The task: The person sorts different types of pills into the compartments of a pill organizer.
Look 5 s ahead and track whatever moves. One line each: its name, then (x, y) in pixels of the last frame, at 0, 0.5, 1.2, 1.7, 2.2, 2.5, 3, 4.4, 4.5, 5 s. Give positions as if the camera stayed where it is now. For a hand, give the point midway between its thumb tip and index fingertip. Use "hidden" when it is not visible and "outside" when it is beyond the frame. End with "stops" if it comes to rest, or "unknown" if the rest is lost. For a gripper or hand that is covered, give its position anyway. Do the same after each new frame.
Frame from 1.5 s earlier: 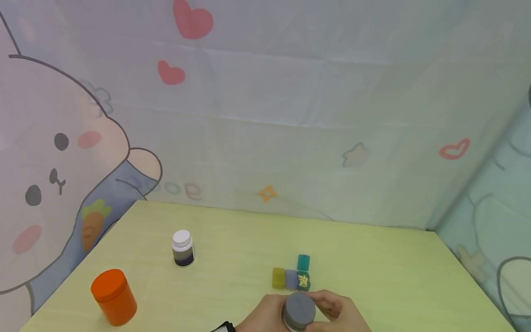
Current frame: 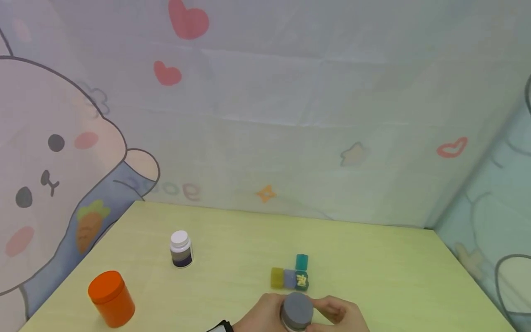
left hand: (316, 306) (311, 307) (314, 307) (312, 305) (311, 307) (315, 306) (313, 309) (313, 306) (313, 306) (298, 276)
right hand: (311, 299) (288, 290) (308, 297) (294, 290) (288, 292) (293, 292) (307, 296) (301, 291) stops

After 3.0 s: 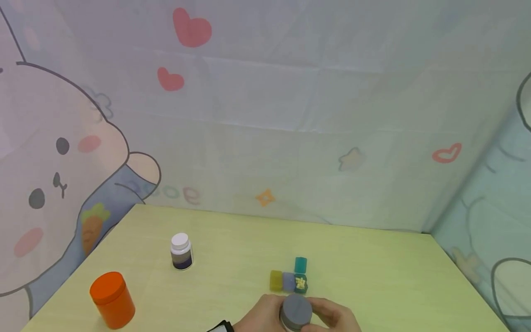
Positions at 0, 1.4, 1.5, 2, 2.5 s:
left hand: (312, 310) (312, 308) (312, 308) (297, 277) (291, 263)

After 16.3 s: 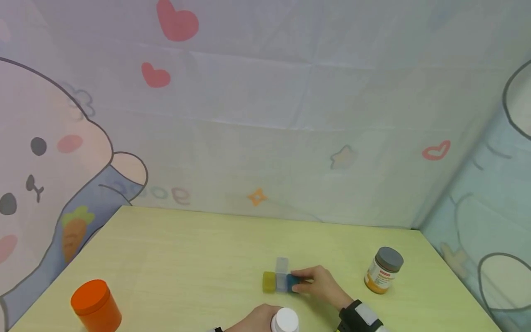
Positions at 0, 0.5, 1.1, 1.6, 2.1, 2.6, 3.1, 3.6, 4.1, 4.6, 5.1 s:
right hand: (297, 272) (298, 266) (276, 298) (274, 302) (291, 305) (290, 309) (279, 301) (295, 307) (278, 302) (292, 307) (288, 307)

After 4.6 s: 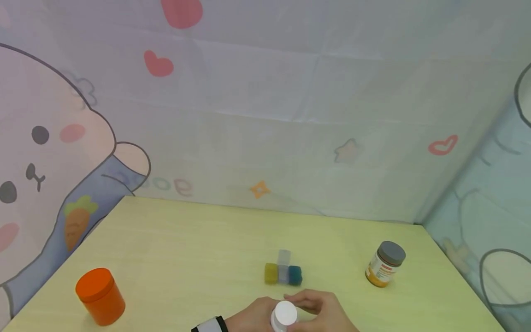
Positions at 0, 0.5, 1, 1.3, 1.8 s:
white bottle cap: (285, 313) (284, 313) (302, 280) (322, 273) hidden
right hand: (293, 299) (289, 298) (302, 269) (320, 267) unknown

